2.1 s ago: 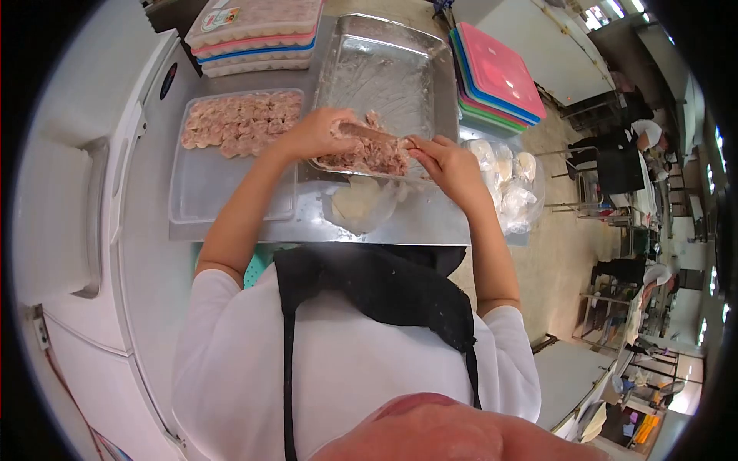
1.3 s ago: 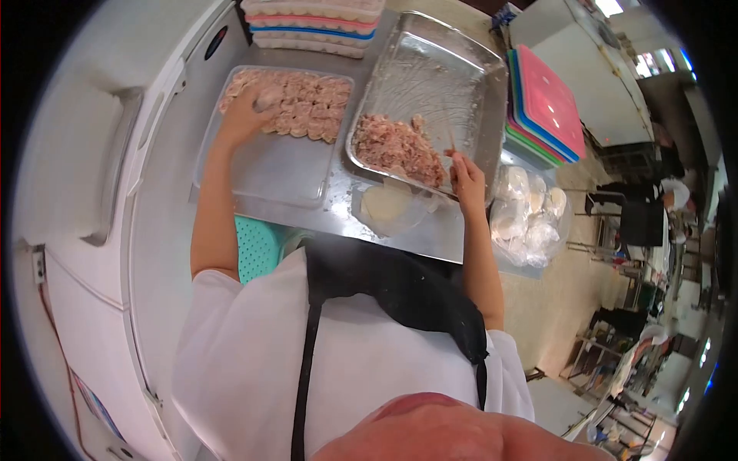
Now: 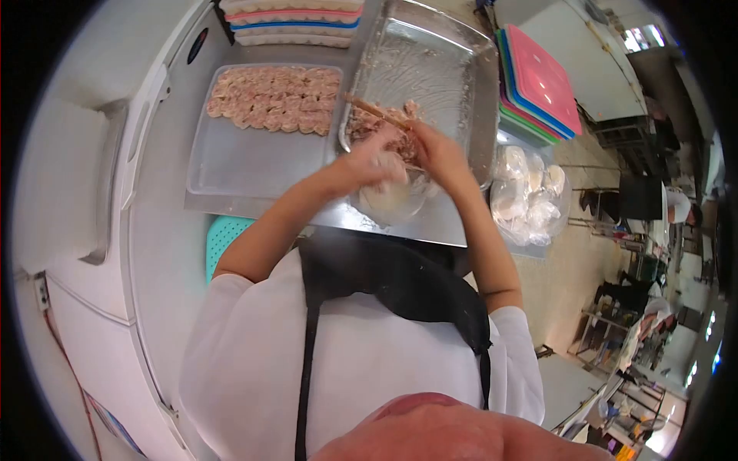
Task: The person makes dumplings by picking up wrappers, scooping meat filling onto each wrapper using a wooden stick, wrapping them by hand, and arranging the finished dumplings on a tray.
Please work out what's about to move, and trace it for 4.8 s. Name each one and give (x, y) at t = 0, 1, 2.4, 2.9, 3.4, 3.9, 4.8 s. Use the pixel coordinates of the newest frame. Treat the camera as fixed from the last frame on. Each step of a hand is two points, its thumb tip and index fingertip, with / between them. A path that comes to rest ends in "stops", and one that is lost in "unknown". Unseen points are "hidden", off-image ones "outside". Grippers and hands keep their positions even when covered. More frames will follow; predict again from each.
wooden spreading stick: (381, 113) hidden (429, 134) (427, 136) (418, 150) (435, 149) (438, 136)
dumpling wrapper with meat filling: hidden hidden hidden (387, 159) (393, 133) (353, 119) (375, 119)
small pile of round wrappers: (385, 197) (385, 197) (385, 197) (373, 190) (389, 180) (361, 165) (361, 165)
clear plastic wrapper bag: (408, 202) (408, 202) (408, 202) (402, 182) (399, 161) (410, 173) (396, 188)
left hand: (398, 178)/(405, 139) (391, 201)/(400, 185) (389, 196)/(388, 190) (372, 149)/(377, 149) (376, 123)/(385, 119) (351, 111)/(351, 106) (365, 104)/(376, 95)
right hand: (413, 137)/(412, 129) (407, 154)/(416, 155) (443, 146)/(439, 144) (433, 147)/(425, 156) (403, 170)/(406, 164) (422, 165)/(429, 166) (427, 154)/(431, 157)

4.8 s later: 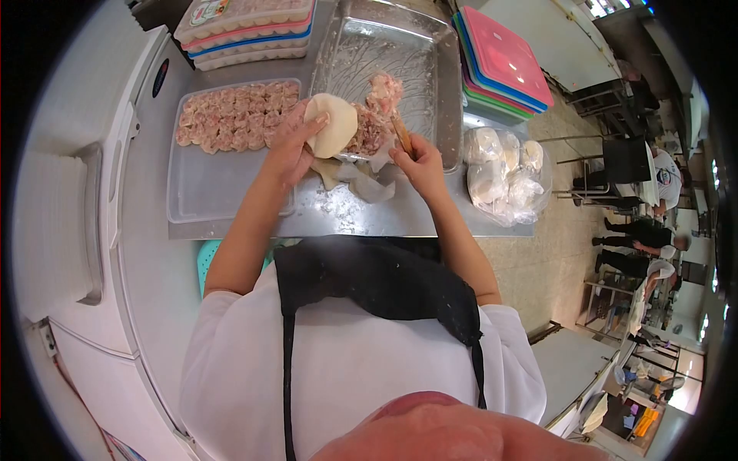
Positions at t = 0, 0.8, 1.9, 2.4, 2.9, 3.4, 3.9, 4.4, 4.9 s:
wooden spreading stick: (400, 130) (359, 112) (368, 123) (373, 123) (374, 126) (427, 130) (428, 160) (384, 140) (414, 137)
dumpling wrapper with meat filling: (331, 124) (328, 104) (324, 113) (337, 117) (342, 115) (371, 122) (393, 139) (348, 128) (346, 122)
left hand: (318, 112)/(330, 101) (289, 82)/(327, 80) (341, 135)/(348, 104) (344, 132)/(344, 108) (351, 132)/(354, 112) (386, 141)/(392, 112) (405, 156)/(417, 138) (360, 152)/(359, 141) (360, 133)/(360, 128)
right hand: (391, 150)/(396, 152) (400, 138)/(400, 126) (396, 141)/(392, 134) (404, 148)/(401, 138) (409, 144)/(405, 134) (456, 154)/(448, 141) (445, 185)/(439, 171) (418, 167)/(417, 153) (434, 154)/(427, 141)

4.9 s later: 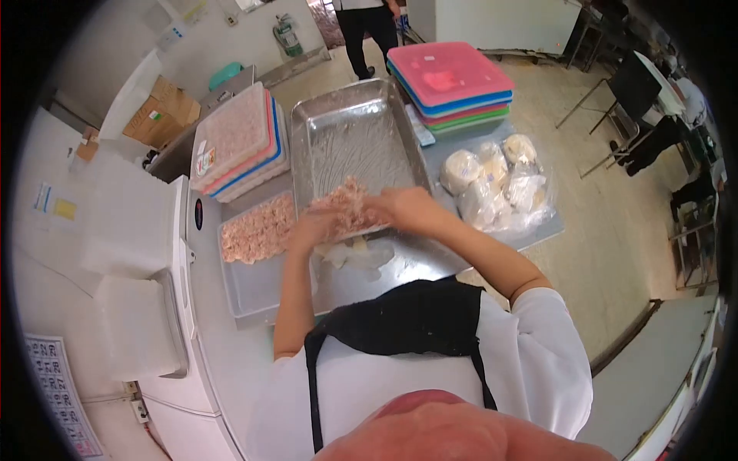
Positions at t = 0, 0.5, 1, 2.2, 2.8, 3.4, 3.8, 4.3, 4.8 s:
wooden spreading stick: (358, 208) (376, 195) (382, 192) (363, 191) (325, 207) (318, 206) (341, 212) (358, 203) (354, 193)
dumpling wrapper with meat filling: (322, 214) (336, 207) (331, 212) (288, 242) (231, 266) (235, 264) (238, 262) hidden hidden
clear plastic wrapper bag: (370, 256) (370, 256) (370, 256) (370, 256) (370, 256) (370, 256) (370, 256) (370, 256) (405, 254)
left hand: (335, 218)/(337, 213) (356, 213)/(347, 195) (350, 215)/(341, 204) (306, 250)/(294, 234) (239, 269)/(220, 256) (241, 266)/(223, 254) (245, 264)/(232, 249) (355, 267)/(350, 251) (396, 262)/(393, 248)
right hand: (374, 215)/(369, 206) (412, 197)/(401, 191) (404, 188)/(399, 184) (398, 199)/(392, 188) (346, 229)/(347, 219) (338, 225)/(341, 216) (353, 220)/(358, 216) (370, 203)/(372, 196) (375, 198)/(371, 191)

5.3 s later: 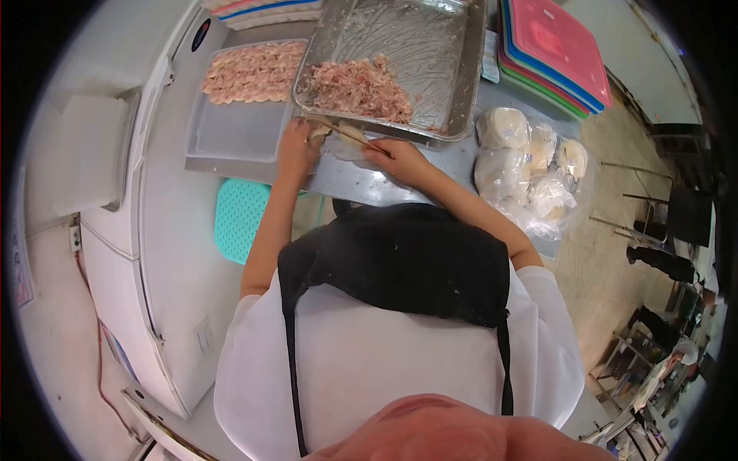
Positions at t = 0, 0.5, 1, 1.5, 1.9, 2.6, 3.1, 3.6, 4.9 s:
wooden spreading stick: (349, 135) (366, 106) (387, 97) (388, 89) (374, 87) (359, 109) (379, 81) (369, 90) (340, 89)
dumpling wrapper with meat filling: hidden hidden hidden hidden hidden (347, 141) (306, 78) (267, 81) (299, 69)
small pile of round wrappers: (324, 131) (343, 139) (341, 138) (327, 140) (348, 148) stops
clear plastic wrapper bag: (348, 152) (383, 161) (394, 161) stops
left hand: (317, 135)/(314, 126) (324, 140)/(324, 122) (327, 139)/(327, 126) (308, 116)/(312, 112) (335, 166)/(339, 161) (344, 145)/(354, 134) (286, 76)/(293, 65) (255, 80)/(256, 68) (266, 57)/(297, 49)
right hand: (368, 155)/(367, 150) (383, 135)/(379, 131) (397, 130)/(394, 126) (418, 97)/(425, 95) (393, 90)/(410, 93) (381, 111)/(392, 118) (401, 82)/(413, 88) (376, 99)/(394, 102) (389, 115)/(385, 103)

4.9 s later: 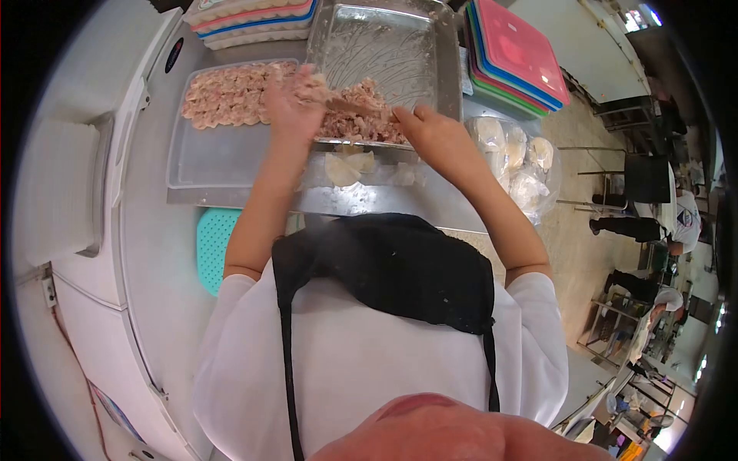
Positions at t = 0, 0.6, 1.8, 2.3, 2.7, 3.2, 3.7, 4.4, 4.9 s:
wooden spreading stick: (360, 109) (344, 132) (389, 121) (397, 119) (416, 117) (393, 129) (351, 120) (319, 110) (323, 113)
dumpling wrapper with meat filling: (306, 89) (277, 106) (336, 113) (360, 120) (359, 120) (358, 117) (277, 118) (181, 124) (183, 121)
left hand: (272, 75)/(304, 68) (291, 118)/(275, 81) (355, 124)/(344, 97) (372, 131)/(364, 106) (376, 130)/(364, 93) (380, 132)/(369, 110) (302, 133)/(290, 107) (185, 131)/(175, 115) (184, 129)/(177, 111)
right hand: (409, 134)/(403, 123) (361, 134)/(375, 137) (413, 129)/(413, 118) (432, 131)/(426, 118) (448, 122)/(443, 114) (438, 137)/(431, 120) (382, 130)/(379, 112) (328, 141)/(331, 130) (333, 145)/(337, 135)

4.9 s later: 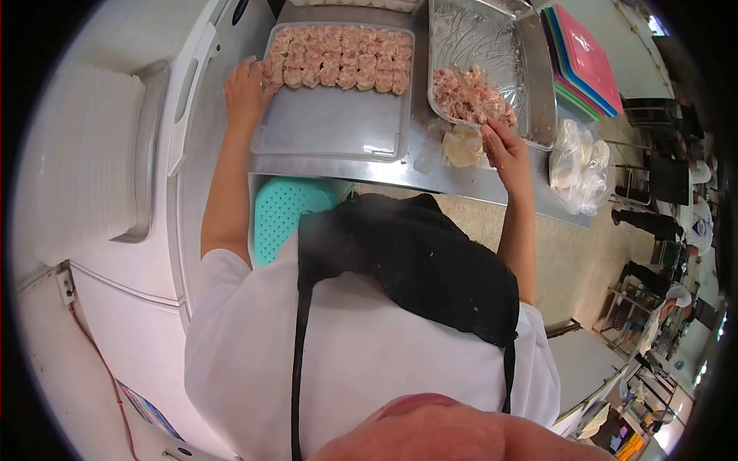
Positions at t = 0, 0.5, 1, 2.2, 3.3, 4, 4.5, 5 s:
wooden spreading stick: (473, 97) (495, 107) (534, 118) hidden (484, 111) (518, 95) (509, 108) (529, 111)
dumpling wrapper with meat filling: hidden hidden hidden hidden (465, 147) (484, 110) (453, 91) (481, 88)
small pile of round wrappers: (462, 146) (462, 146) (462, 146) (483, 148) stops
left hand: (270, 85)/(263, 63) (296, 81)/(292, 51) (490, 155)/(488, 140) (484, 151)/(481, 139) (469, 149)/(466, 143) (475, 99)/(474, 90) (421, 70)/(447, 67) (463, 64)/(479, 62)
right hand: (484, 130)/(481, 120) (513, 125)/(510, 113) (558, 126)/(558, 130) (538, 115)/(537, 115) (500, 112)/(500, 119) (530, 103)/(518, 105) (532, 125)/(527, 111) (554, 125)/(547, 112)

